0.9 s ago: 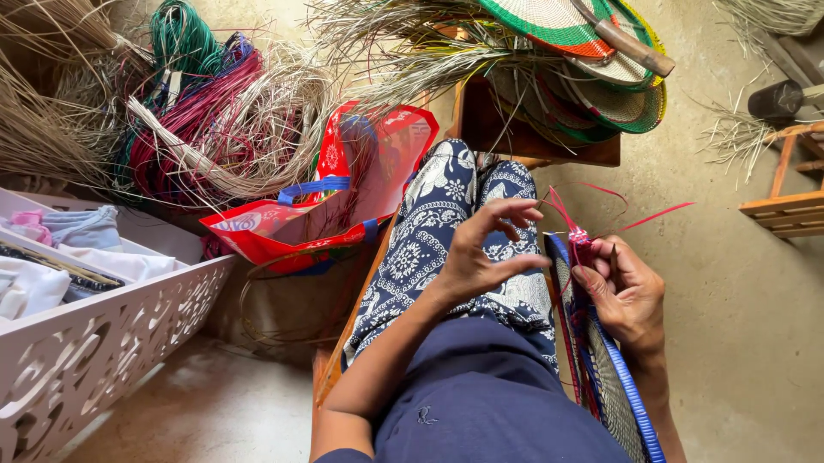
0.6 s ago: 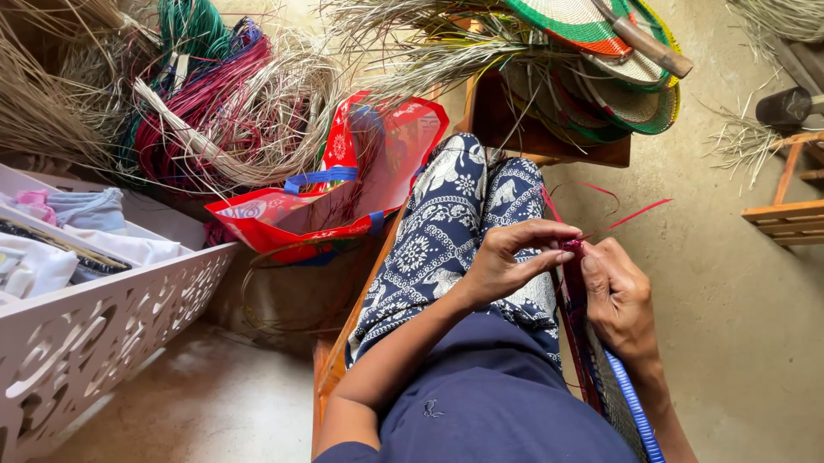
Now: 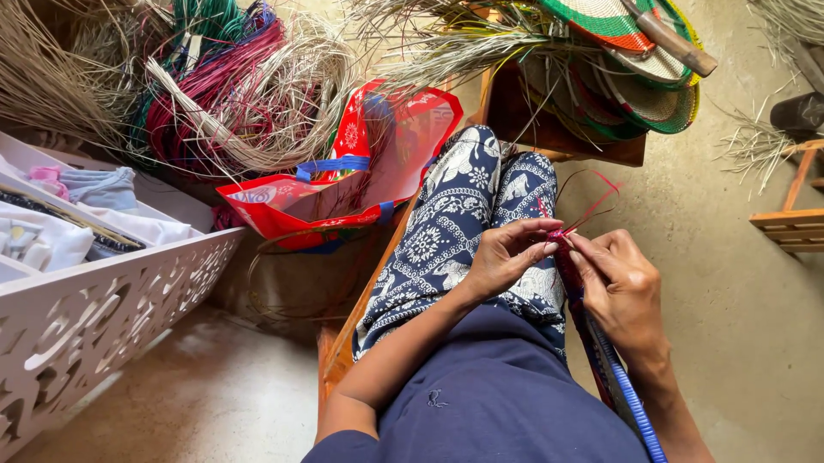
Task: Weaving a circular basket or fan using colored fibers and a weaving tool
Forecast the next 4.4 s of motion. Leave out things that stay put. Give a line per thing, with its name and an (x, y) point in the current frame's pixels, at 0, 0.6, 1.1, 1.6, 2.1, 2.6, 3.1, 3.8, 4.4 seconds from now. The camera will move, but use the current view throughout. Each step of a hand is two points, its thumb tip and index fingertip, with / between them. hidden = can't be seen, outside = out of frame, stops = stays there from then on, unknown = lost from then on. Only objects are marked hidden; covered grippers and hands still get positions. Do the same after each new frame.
woven fan with blue rim and magenta handle: (605, 356) (610, 363) (609, 363) (619, 353) (620, 346) (620, 348) (620, 349) (616, 349) (613, 347)
thin weaving needle: hidden (570, 223) (566, 227) (578, 225) (575, 208) (573, 213) (574, 210) (570, 209) (564, 207)
left hand: (559, 250)/(559, 222) (562, 250)/(564, 221) (563, 247)/(564, 222) (570, 228)/(569, 202) (571, 206)/(568, 182) (568, 211)/(563, 189) (570, 210)/(565, 188) (569, 211)/(563, 188) (560, 211)/(557, 188)
right hand: (575, 251)/(566, 236) (574, 253)/(567, 243) (570, 249)/(567, 241) (587, 234)/(578, 223) (581, 217)/(574, 204) (578, 220)/(569, 210) (581, 217)/(572, 207) (573, 214)/(573, 209) (565, 208)/(568, 207)

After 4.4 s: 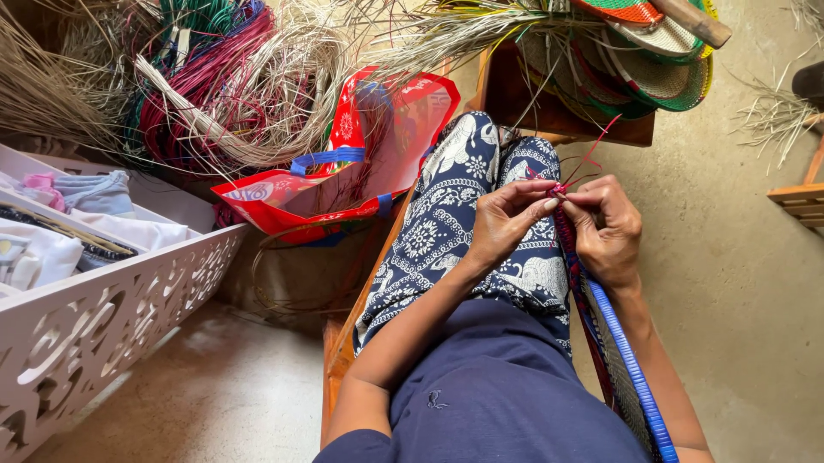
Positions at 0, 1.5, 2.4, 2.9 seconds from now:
left hand: (558, 201)/(555, 177) (535, 180)/(532, 180) stops

